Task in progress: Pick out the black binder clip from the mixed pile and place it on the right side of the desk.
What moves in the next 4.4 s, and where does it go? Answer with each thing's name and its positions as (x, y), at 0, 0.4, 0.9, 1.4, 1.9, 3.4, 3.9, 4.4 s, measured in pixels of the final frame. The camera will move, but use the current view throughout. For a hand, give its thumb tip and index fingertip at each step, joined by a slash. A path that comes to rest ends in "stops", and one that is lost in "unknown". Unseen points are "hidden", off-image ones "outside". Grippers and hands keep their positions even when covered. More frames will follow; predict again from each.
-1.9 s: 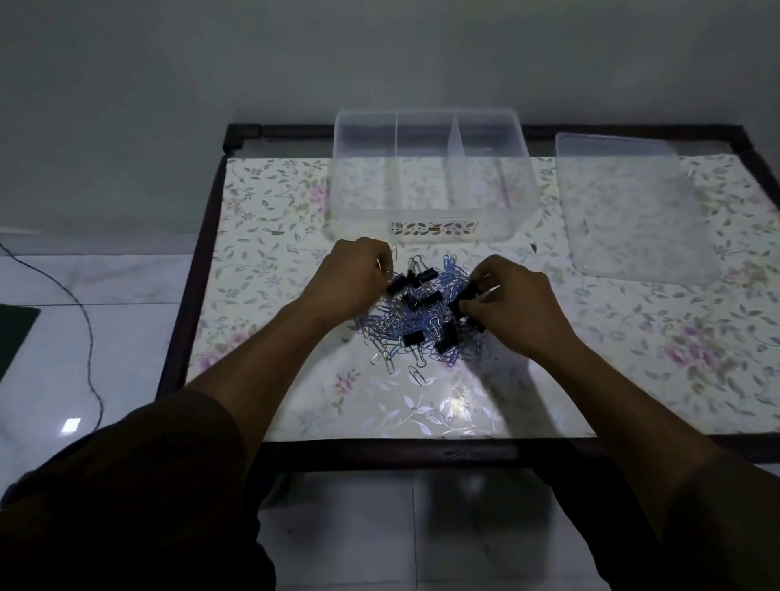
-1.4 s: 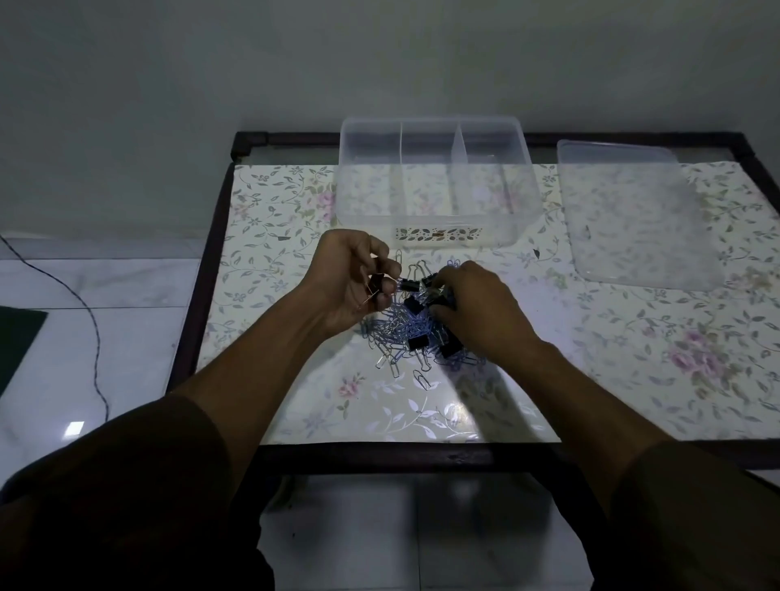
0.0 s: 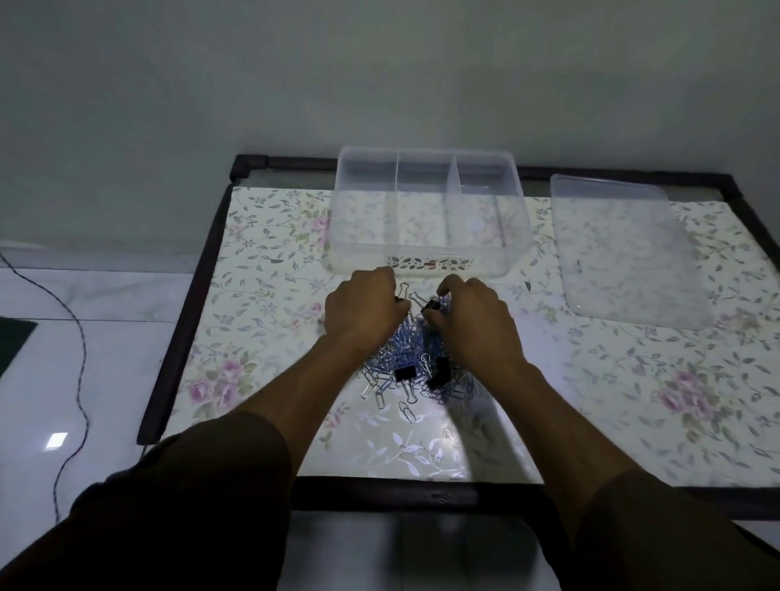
bunch of black binder clips: (420, 306) (421, 304) (518, 357) (583, 359) stops
left hand: (405, 296)/(389, 286) (403, 292)/(390, 297) (536, 340)/(545, 348) (584, 355)/(577, 363) (431, 348)/(428, 337) (400, 366)/(411, 352) (418, 377)/(433, 369) (448, 331)/(453, 343)
right hand: (429, 310)/(443, 295) (424, 317)/(433, 313) (562, 333)/(548, 340) (607, 339)/(609, 335) (477, 361)/(482, 343) (450, 358)/(460, 365) (481, 323)/(485, 339) (489, 326)/(478, 329)

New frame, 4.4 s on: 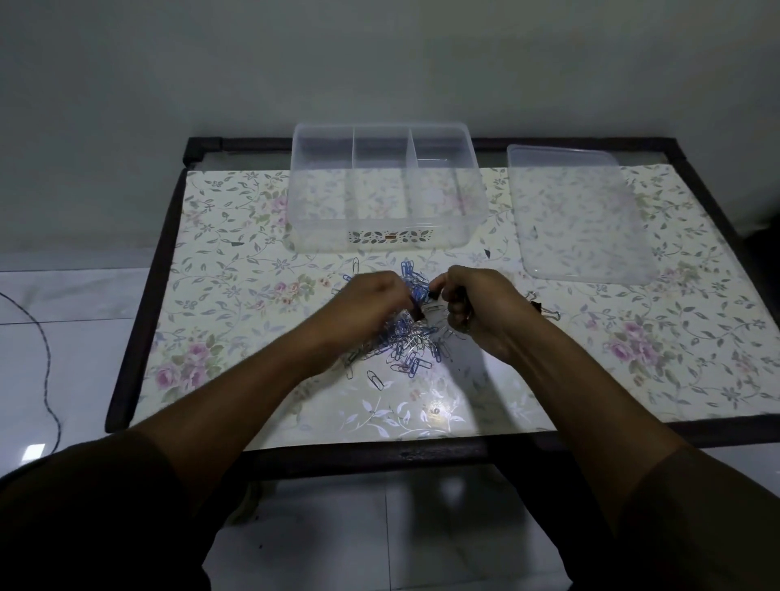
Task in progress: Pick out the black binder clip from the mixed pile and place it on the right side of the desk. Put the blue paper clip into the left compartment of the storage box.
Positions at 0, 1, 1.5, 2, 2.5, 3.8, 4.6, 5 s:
bunch of blue paper clips: (406, 331) (406, 331) (406, 331) (406, 331) (406, 331) (406, 331) (379, 321) (383, 305)
left hand: (406, 297)/(412, 309) (413, 315)/(414, 296) (399, 319)/(382, 329) (384, 307)/(384, 327) (388, 288)/(395, 294) (546, 268)/(533, 297) (375, 349)/(371, 306) (377, 316)/(388, 294)
right hand: (448, 292)/(436, 295) (421, 300)/(429, 308) (420, 307)/(415, 317) (445, 287)/(451, 285) (428, 299)/(440, 291) (559, 296)/(564, 299) (398, 334)/(398, 311) (392, 318)/(388, 309)

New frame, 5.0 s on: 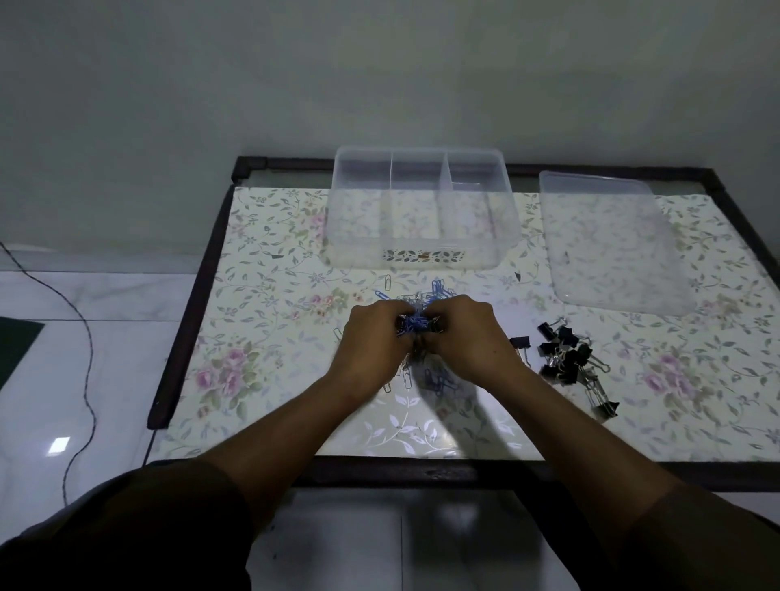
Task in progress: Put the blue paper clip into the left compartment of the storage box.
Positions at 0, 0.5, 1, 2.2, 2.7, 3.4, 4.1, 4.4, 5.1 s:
bunch of blue paper clips: (418, 323) (426, 225) (421, 221) stops
left hand: (408, 333)/(420, 312) (424, 230)/(431, 210) (424, 209)/(418, 183) (389, 373)/(370, 304) (410, 331)/(417, 321) (417, 209)/(426, 201) (404, 321)/(390, 282) (424, 376)/(419, 312) (427, 372)/(422, 314)
right hand: (422, 335)/(419, 326) (432, 232)/(428, 227) (444, 208)/(442, 189) (430, 347)/(445, 301) (435, 326)/(424, 319) (436, 204)/(426, 199) (457, 291)/(447, 267) (442, 318)/(418, 302) (473, 348)/(464, 334)

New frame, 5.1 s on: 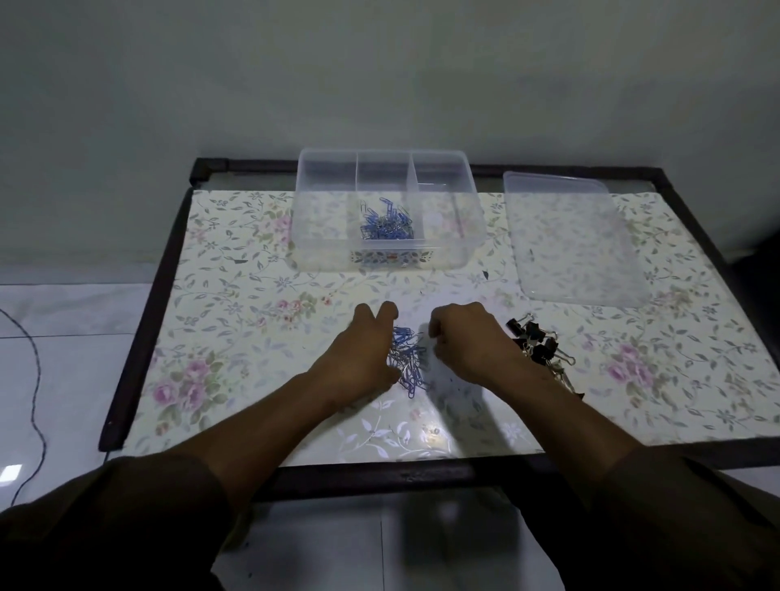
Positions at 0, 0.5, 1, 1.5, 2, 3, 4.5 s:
left hand: (400, 374)/(393, 315) (401, 359)/(405, 338) (400, 375)/(403, 346) (390, 341)/(396, 343) (378, 204)/(388, 204) (387, 369)/(388, 339) (385, 230)/(390, 215)
right hand: (444, 347)/(435, 334) (412, 361)/(408, 330) (410, 367)/(410, 337) (408, 342)/(403, 332) (397, 204)/(390, 199) (406, 348)/(403, 341) (393, 232)/(392, 228)

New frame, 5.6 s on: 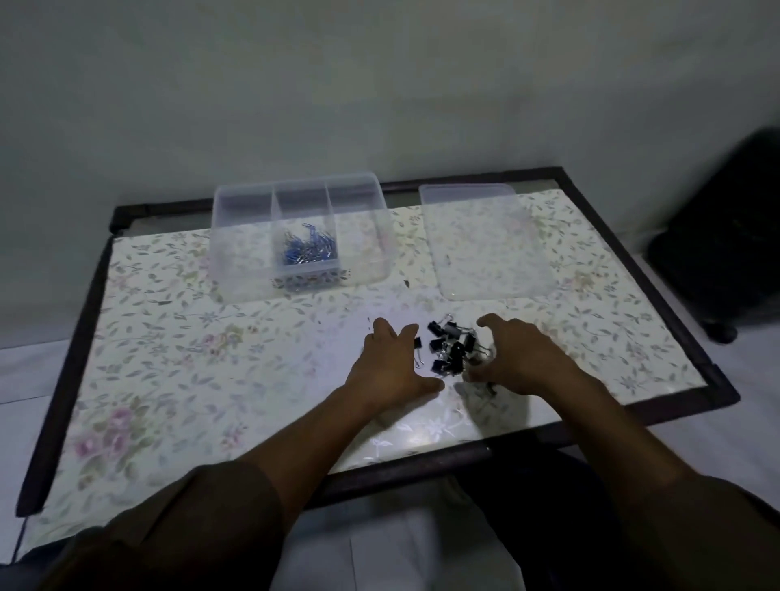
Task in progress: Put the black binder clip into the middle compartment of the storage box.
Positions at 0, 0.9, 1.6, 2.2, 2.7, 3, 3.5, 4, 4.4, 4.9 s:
bunch of black binder clips: (452, 349) (430, 333) (368, 224) (365, 246) stops
left hand: (443, 386)/(414, 325) (412, 342)/(426, 337) (357, 237)/(361, 235) (408, 329)/(399, 298) (450, 379)/(435, 342) (437, 369)/(440, 352) (445, 360)/(450, 351) (421, 301)/(429, 284) (351, 222)/(358, 209) (406, 309)/(406, 280)
right hand: (464, 379)/(476, 324) (441, 340)/(430, 337) (377, 229)/(373, 224) (441, 321)/(450, 288) (480, 359)/(474, 341) (465, 364)/(462, 352) (464, 370)/(460, 354) (439, 311)/(434, 291) (365, 228)/(364, 211) (438, 308)/(449, 285)

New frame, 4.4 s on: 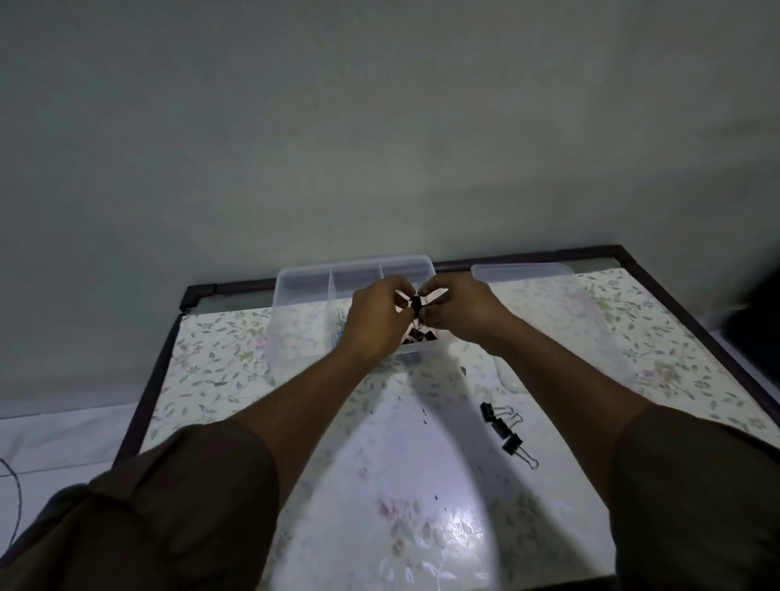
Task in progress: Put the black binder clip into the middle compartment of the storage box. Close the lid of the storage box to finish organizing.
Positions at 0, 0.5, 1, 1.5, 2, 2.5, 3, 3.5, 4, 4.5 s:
clear plastic lid: (548, 324) (548, 324) (548, 324) (548, 324) (548, 324) (548, 324) (548, 324) (517, 253) (371, 281) (360, 306)
left hand: (408, 311)/(416, 297) (467, 407)/(466, 374) (489, 428)/(493, 419) (480, 417)/(488, 402) (409, 312)/(416, 296) (498, 364)/(504, 336) (558, 409)/(544, 380) (433, 237)/(469, 263) (277, 291)/(279, 312) (261, 324)/(272, 332)
right hand: (423, 317)/(421, 299) (502, 406)/(512, 377) (513, 434)/(507, 420) (492, 417)/(485, 406) (423, 311)/(418, 301) (530, 357)/(528, 345) (609, 361)/(646, 356) (570, 290)/(574, 296) (443, 325)/(433, 283) (406, 340)/(423, 285)

